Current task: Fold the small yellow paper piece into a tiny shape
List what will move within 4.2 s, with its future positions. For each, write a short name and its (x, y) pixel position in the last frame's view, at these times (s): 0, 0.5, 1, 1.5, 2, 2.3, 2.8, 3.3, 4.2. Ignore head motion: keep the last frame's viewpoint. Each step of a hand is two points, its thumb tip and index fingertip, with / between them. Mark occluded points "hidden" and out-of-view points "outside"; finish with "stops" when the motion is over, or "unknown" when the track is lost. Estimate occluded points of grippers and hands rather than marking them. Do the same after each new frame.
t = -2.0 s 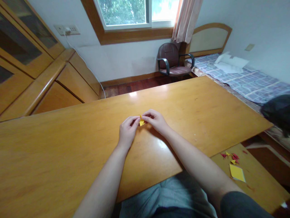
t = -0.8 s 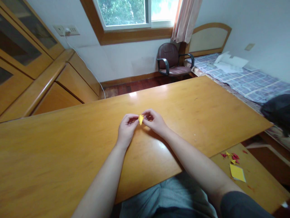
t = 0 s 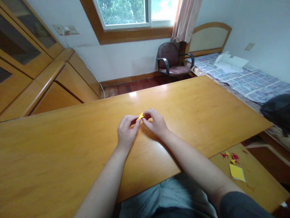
left hand: (140, 122)/(140, 118) (138, 121)/(139, 119) (139, 121)/(139, 116) (139, 122)/(140, 118) (137, 121)/(140, 118) (138, 121)/(139, 120) (140, 121)/(133, 113) (138, 120)/(138, 118) (137, 120)/(136, 118)

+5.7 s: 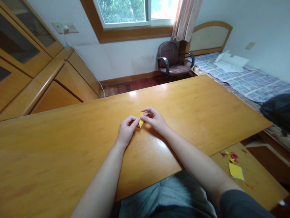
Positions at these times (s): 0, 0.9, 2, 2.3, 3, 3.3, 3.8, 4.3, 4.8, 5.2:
right hand: (141, 118)/(142, 112) (140, 119)/(142, 120) (141, 118)/(141, 115) (140, 121)/(141, 116) (141, 119)/(138, 116) (142, 119)/(138, 116) (142, 118)/(138, 118) (140, 120)/(138, 117) (141, 119)/(140, 116) (142, 119)/(140, 115)

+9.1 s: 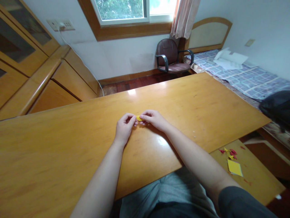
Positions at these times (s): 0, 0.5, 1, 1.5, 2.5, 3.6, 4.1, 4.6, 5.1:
right hand: (139, 117)/(141, 119) (140, 118)/(141, 119) (140, 118)/(141, 119) (140, 117)/(142, 119) (140, 118)/(142, 119) (140, 119)/(140, 114) (142, 117)/(143, 111) stops

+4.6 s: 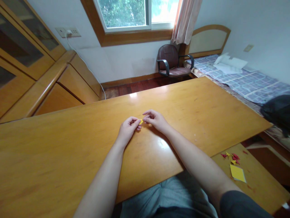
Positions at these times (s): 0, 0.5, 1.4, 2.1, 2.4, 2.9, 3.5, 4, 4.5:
left hand: (141, 120)/(139, 122) (140, 120)/(137, 116) (139, 119)/(137, 115) (140, 120)/(135, 113) (141, 122)/(137, 113) (139, 120)/(137, 116) (138, 120)/(137, 120) (140, 122)/(139, 122) (140, 121)/(139, 122)
right hand: (144, 120)/(143, 115) (143, 120)/(144, 114) (143, 121)/(144, 118) (143, 120)/(144, 116) (143, 121)/(144, 117) (145, 118)/(145, 113) (144, 121)/(140, 116) (143, 120)/(142, 121) (143, 121)/(143, 123)

